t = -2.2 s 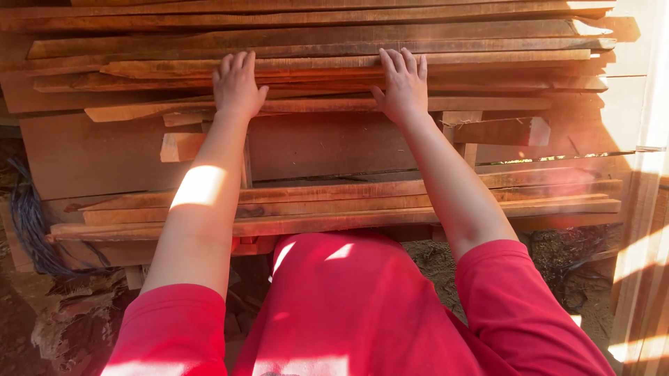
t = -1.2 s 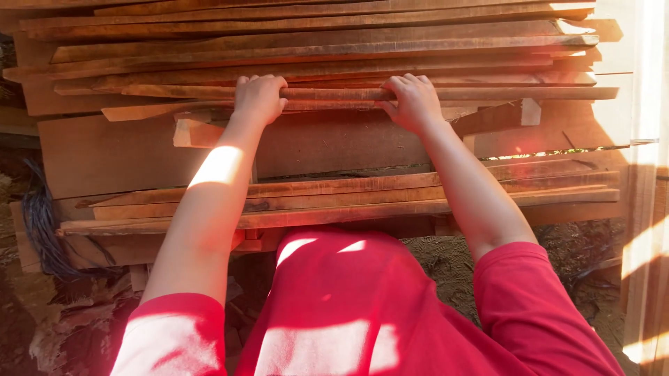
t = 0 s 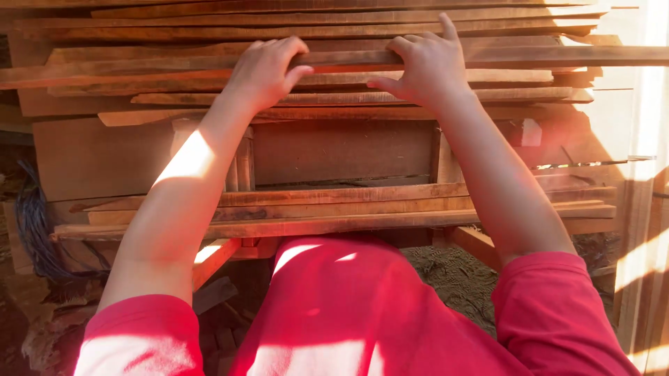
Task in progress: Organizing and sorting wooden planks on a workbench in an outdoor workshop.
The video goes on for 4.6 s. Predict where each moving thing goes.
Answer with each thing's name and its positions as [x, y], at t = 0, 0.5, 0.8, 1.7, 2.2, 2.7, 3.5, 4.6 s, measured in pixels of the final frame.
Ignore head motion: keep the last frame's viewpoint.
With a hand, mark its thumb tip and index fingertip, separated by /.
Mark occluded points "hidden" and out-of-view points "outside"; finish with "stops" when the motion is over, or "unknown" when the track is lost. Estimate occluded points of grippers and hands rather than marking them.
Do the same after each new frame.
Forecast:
long square-ended wooden plank: [345, 61] [350, 171] [342, 165] [351, 163] [348, 186] [347, 194] [348, 214] [349, 215]
left hand: [308, 68]/[299, 54] [323, 173]/[297, 189] [315, 178]/[310, 156] [321, 174]/[317, 155] [321, 191]/[313, 180] [322, 200]/[311, 190] [319, 223]/[316, 209] [323, 223]/[318, 209]
right hand: [369, 80]/[396, 46] [381, 179]/[406, 180] [370, 178]/[377, 152] [353, 168]/[371, 161] [351, 186]/[367, 185] [355, 198]/[370, 189] [358, 224]/[364, 208] [360, 222]/[363, 205]

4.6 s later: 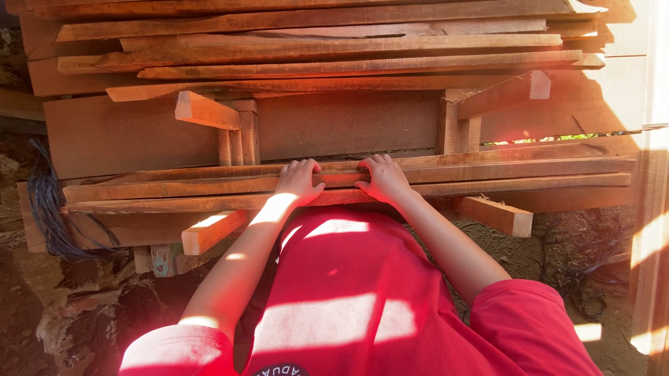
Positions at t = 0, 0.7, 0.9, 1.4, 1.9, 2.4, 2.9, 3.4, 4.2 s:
left hand: [322, 187]/[317, 174] [333, 194]/[331, 176] [332, 188]/[332, 175] [329, 182]/[326, 173] [330, 187]/[327, 183] [333, 190]/[332, 177] stops
right hand: [360, 184]/[362, 167] [354, 191]/[359, 172] [358, 189]/[362, 174] [357, 181]/[365, 170] [356, 189]/[366, 180] [353, 187]/[358, 174] [352, 182]/[357, 173] stops

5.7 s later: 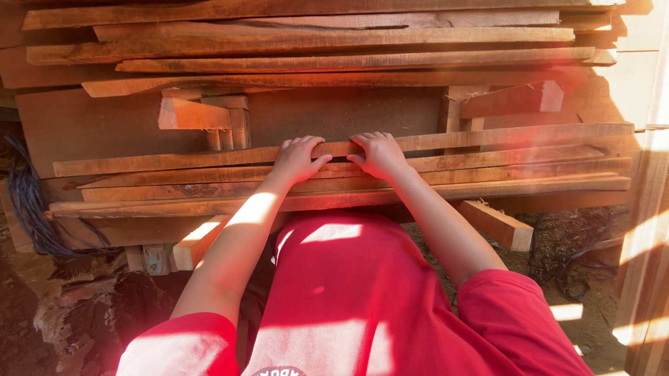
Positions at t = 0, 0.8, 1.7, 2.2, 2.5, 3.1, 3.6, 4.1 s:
wooden plank with a dark patch: hidden outside outside [338, 40] [353, 145] [342, 128] [347, 128] [340, 158]
left hand: [326, 157]/[323, 141] [284, 16]/outside outside [275, 44]/[262, 43] [289, 142]/[292, 145] [308, 134]/[307, 124] [308, 139]/[304, 120] [303, 167]/[289, 148]
right hand: [351, 158]/[353, 140] [387, 7]/outside outside [398, 57]/[434, 38] [425, 167]/[443, 125] [382, 129]/[386, 119] [373, 133]/[384, 117] [370, 166]/[378, 148]

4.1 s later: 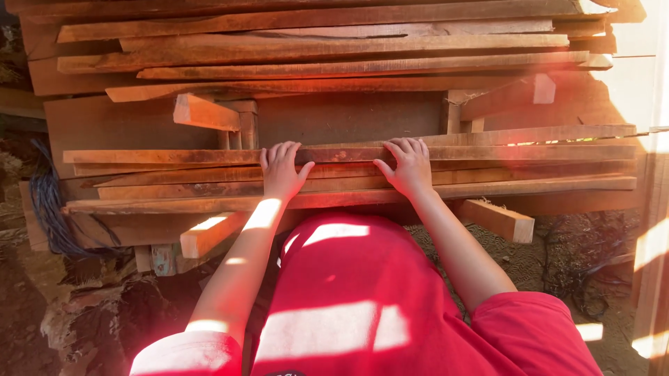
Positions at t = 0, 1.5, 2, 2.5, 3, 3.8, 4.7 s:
wooden plank with a dark patch: [348, 155] [338, 185] [338, 191] [339, 187] [345, 184] stops
left hand: [312, 163]/[299, 146] [315, 179]/[310, 180] [321, 187]/[315, 185] [326, 192]/[320, 182] [328, 190]/[322, 181] [328, 189]/[326, 183] [318, 160]/[308, 146]
right hand: [377, 162]/[384, 144] [365, 190]/[375, 180] [366, 192]/[377, 179] [373, 189]/[378, 178] [374, 190]/[375, 176] [373, 190]/[374, 178] [377, 152]/[392, 141]

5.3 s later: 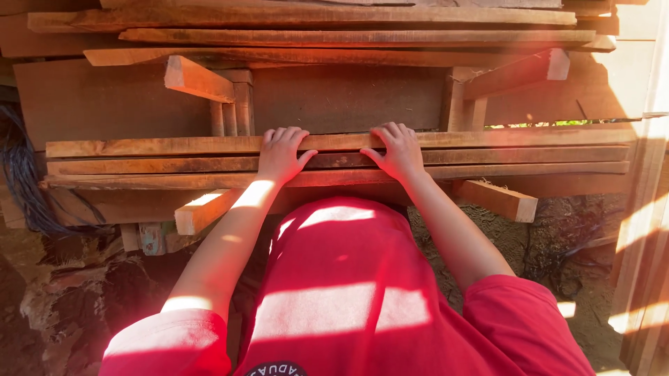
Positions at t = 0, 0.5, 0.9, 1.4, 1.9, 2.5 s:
left hand: [313, 153]/[306, 135] [319, 153]/[306, 137] [325, 144]/[305, 144] [321, 160]/[310, 138] [325, 161]/[310, 137] [324, 146]/[315, 132]
right hand: [363, 151]/[373, 132] [359, 151]/[368, 135] [352, 145]/[369, 136] [350, 152]/[360, 131] [348, 148]/[361, 137] [344, 163]/[358, 139]

